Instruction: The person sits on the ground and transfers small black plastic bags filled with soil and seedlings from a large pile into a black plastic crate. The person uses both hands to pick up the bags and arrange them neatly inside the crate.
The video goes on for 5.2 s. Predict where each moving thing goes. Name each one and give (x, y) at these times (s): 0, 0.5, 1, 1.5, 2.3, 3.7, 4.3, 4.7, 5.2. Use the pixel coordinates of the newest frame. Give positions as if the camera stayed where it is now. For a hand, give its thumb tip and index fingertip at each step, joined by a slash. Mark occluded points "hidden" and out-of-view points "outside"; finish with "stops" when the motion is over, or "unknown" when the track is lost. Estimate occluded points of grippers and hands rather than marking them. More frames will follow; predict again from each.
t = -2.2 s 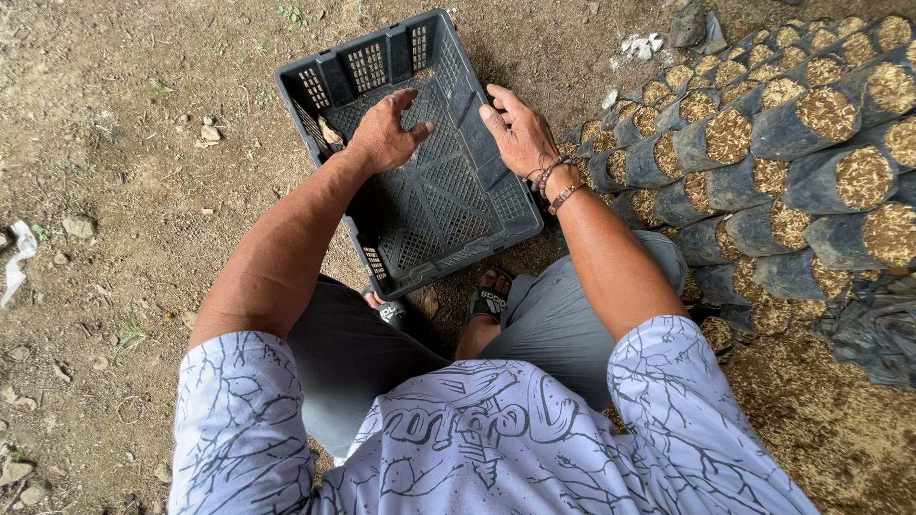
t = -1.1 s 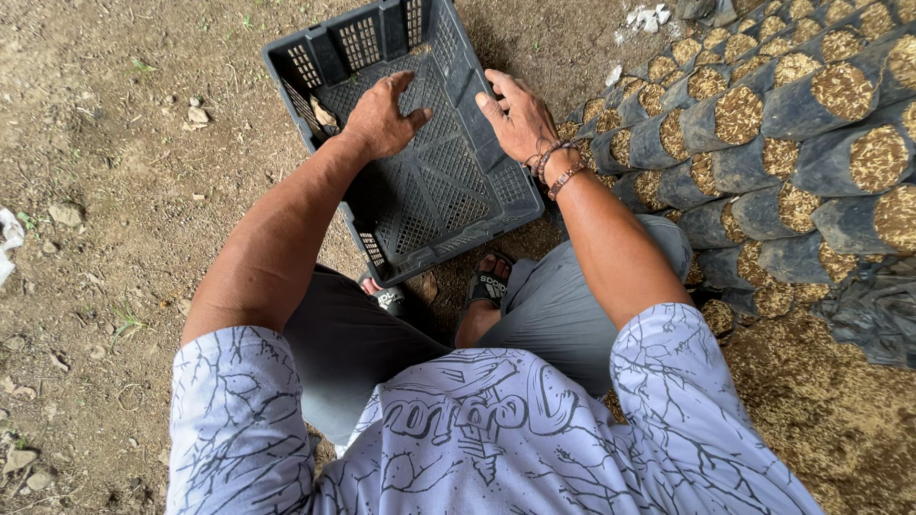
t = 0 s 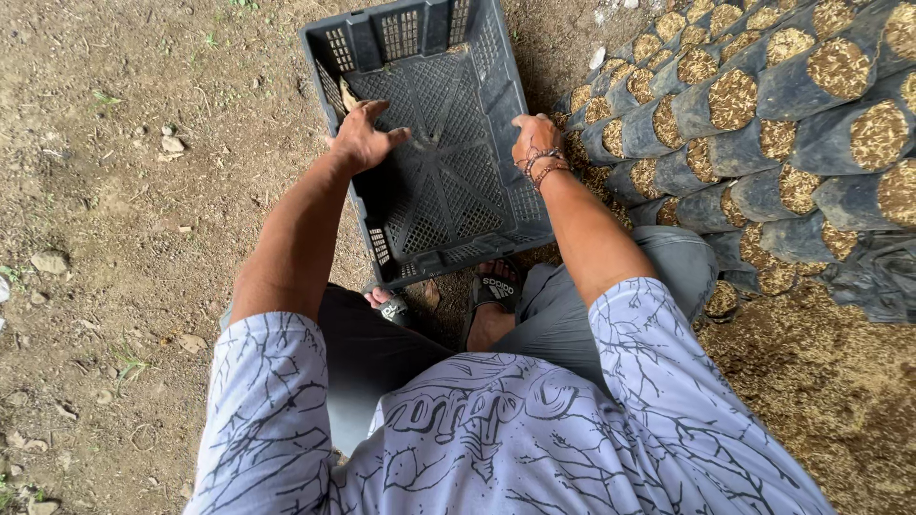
black plastic crate: (429, 140) (447, 146) (520, 157) (520, 157) (520, 157) (440, 116) (458, 142) stops
soil-filled black bag: hidden hidden hidden hidden hidden (364, 61) (367, 76) (369, 66) (393, 80)
soil-filled black bag: hidden hidden hidden hidden hidden (415, 52) (415, 75) (415, 63) (431, 74)
left hand: (416, 131)/(389, 103) (421, 122)/(395, 82) (493, 103)/(473, 57) (529, 123)/(513, 81) (478, 120)/(453, 80) (351, 137)/(321, 91) (374, 79)/(384, 106) (365, 81)/(378, 101) (662, 134)/(673, 110)
right hand: (525, 141)/(517, 122) (526, 135)/(529, 109) (730, 117)/(734, 94) (819, 136)/(822, 140) (847, 106)/(839, 100) (392, 74)/(388, 65) (418, 79)/(420, 63) (424, 73)/(432, 43) (691, 112)/(697, 107)

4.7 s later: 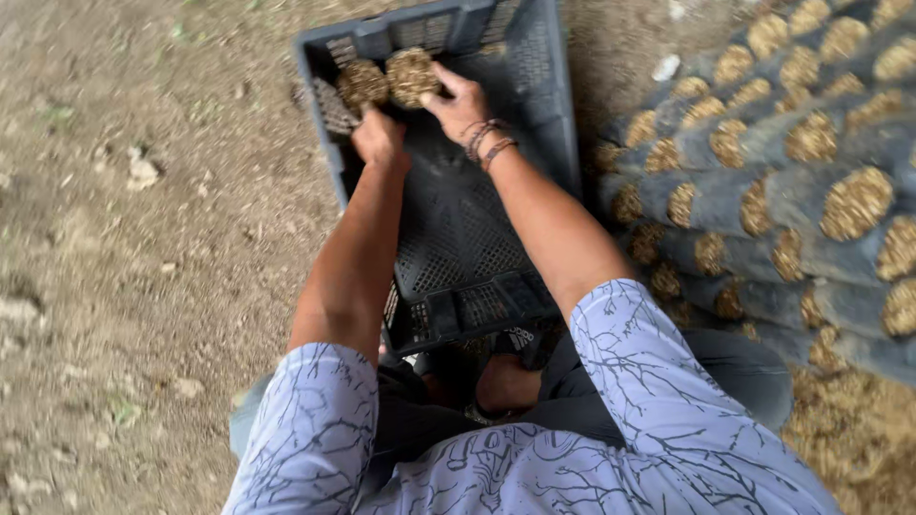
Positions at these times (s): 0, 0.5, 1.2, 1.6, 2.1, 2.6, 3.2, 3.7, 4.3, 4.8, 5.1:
soil-filled black bag: (362, 86) (386, 102) stops
soil-filled black bag: (412, 77) (428, 91) stops
soil-filled black bag: hidden hidden (797, 148) (723, 127) (496, 101) (481, 70) (483, 75) (486, 69) (483, 68) (478, 74) (460, 83)
soil-filled black bag: hidden hidden (862, 189) (848, 166) (554, 109) (533, 64) (525, 88) (526, 80) (521, 65) (516, 69) (504, 77)
left hand: (359, 103)/(374, 123) (700, 172)/(715, 149) (750, 170)/(760, 163) (684, 146)/(673, 142) (491, 130)/(485, 129) (473, 99)/(472, 98) (469, 105)/(473, 102) (469, 105)/(475, 97) (477, 91)/(476, 70) (478, 100)/(479, 73) (485, 103)/(488, 67)
right hand: (425, 96)/(433, 62) (737, 154)/(744, 147) (811, 209)/(833, 204) (818, 197)/(835, 200) (552, 143)/(556, 146) (524, 107)/(520, 106) (516, 111)/(528, 123) (536, 95)/(523, 102) (530, 86)/(510, 92) (525, 89)/(505, 96) (514, 86)/(502, 100)

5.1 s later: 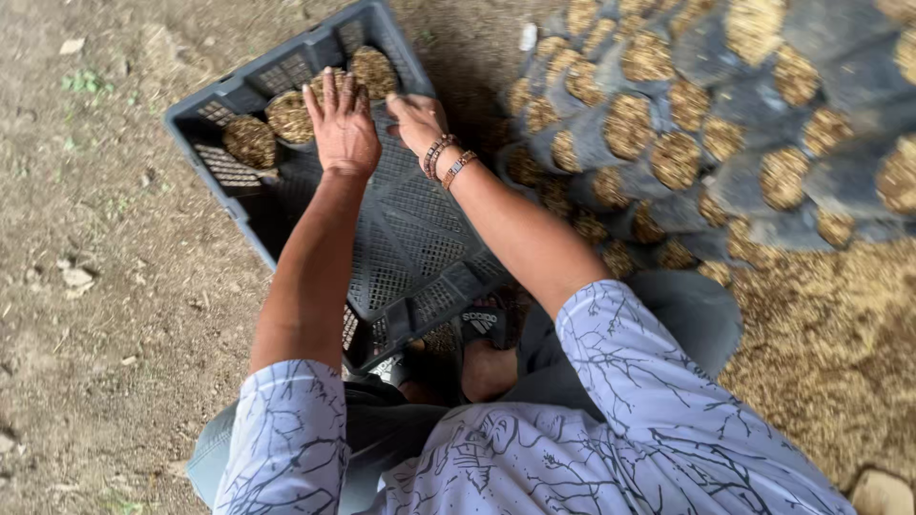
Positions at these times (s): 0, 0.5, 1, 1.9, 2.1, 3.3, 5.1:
soil-filled black bag: hidden hidden hidden hidden (360, 119) (302, 179) (309, 176)
soil-filled black bag: hidden hidden (829, 161) (636, 184) (440, 190) (339, 165) hidden
left hand: (369, 116)/(361, 82) (583, 153)/(599, 121) (807, 202)/(806, 158) (591, 111)/(581, 104) (400, 156)/(401, 152) (321, 196)/(315, 181) (445, 144)/(428, 101)

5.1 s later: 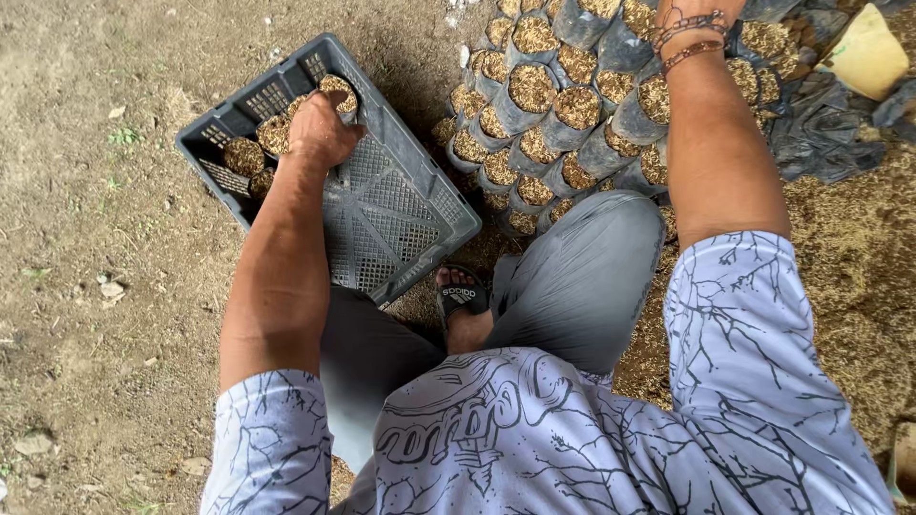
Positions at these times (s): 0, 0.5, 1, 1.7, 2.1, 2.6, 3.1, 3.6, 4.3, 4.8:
soil-filled black bag: hidden hidden (354, 154) (377, 156) (381, 159) (323, 226) (313, 219) (303, 212) stops
soil-filled black bag: hidden hidden hidden hidden hidden hidden hidden (538, 78) (527, 70) (397, 133)
soil-filled black bag: hidden hidden hidden hidden hidden hidden hidden (578, 96) (588, 77) (460, 116)

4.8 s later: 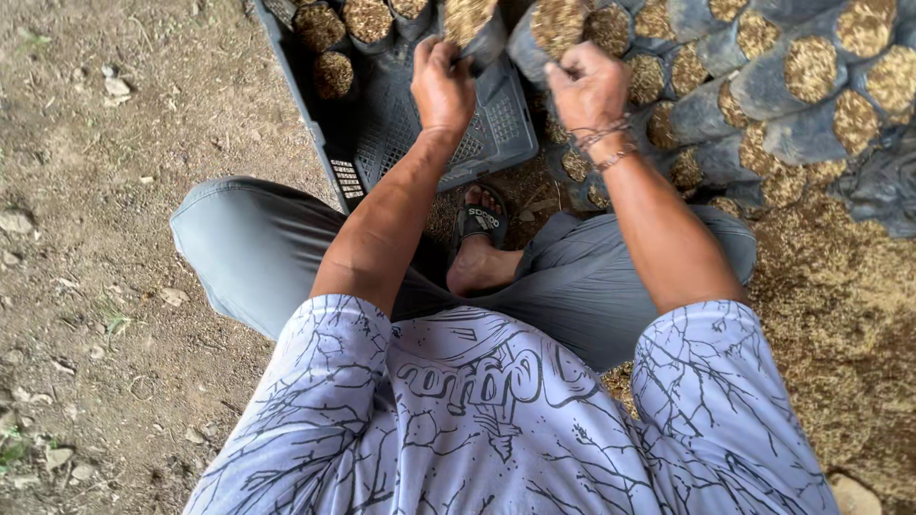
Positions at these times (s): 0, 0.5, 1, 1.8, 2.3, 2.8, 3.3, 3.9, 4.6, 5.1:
soil-filled black bag: (472, 26) (370, 66) (369, 68) (379, 72) stops
soil-filled black bag: (551, 31) (417, 57) (413, 50) (424, 56) (416, 57) stops
soil-filled black bag: hidden hidden hidden hidden (605, 52) (615, 57) (599, 46) (359, 135) (347, 130) (348, 127)
soil-filled black bag: hidden hidden hidden hidden (639, 99) (641, 104) (640, 89) (409, 117) (392, 125) (392, 121)
left hand: (464, 58)/(456, 51) (373, 99)/(366, 91) (377, 100)/(367, 93) (384, 100)/(377, 92) (503, 76)/(486, 67) (601, 66)/(563, 68) (562, 58)/(554, 62) (369, 157)/(367, 159) (362, 157)/(362, 161) (362, 145)/(363, 150)
right hand: (549, 66)/(561, 67) (423, 86)/(436, 82) (429, 75)/(435, 62) (426, 68)/(447, 52) (578, 64)/(570, 77) (628, 109)/(603, 114) (612, 106)/(610, 109) (429, 132)/(435, 135) (406, 138)/(407, 139) (408, 134)/(412, 135)

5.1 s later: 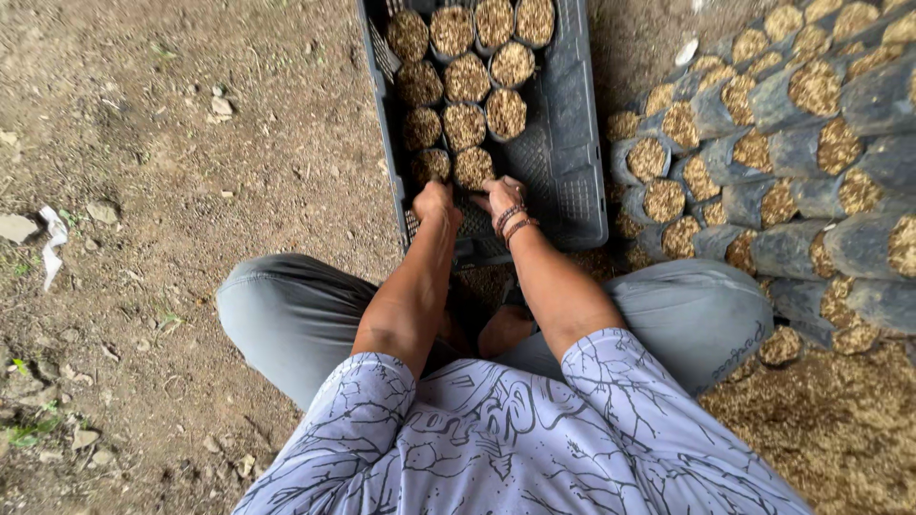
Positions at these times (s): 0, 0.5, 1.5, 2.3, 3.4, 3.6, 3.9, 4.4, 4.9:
soil-filled black bag: hidden hidden (895, 255) (889, 248) hidden hidden (514, 148) (521, 169) (521, 164)
soil-filled black bag: hidden hidden hidden outside outside (805, 211) (626, 128) (554, 131) (558, 117)
left hand: (436, 182)/(435, 188) (437, 179)/(437, 186) (811, 216)/(762, 214) (854, 242)/(819, 217) unknown
right hand: (484, 181)/(487, 183) (482, 180)/(486, 182) outside outside outside (863, 218)/(860, 208) (647, 146)/(642, 157) (567, 142)/(573, 155) (564, 129)/(556, 141)

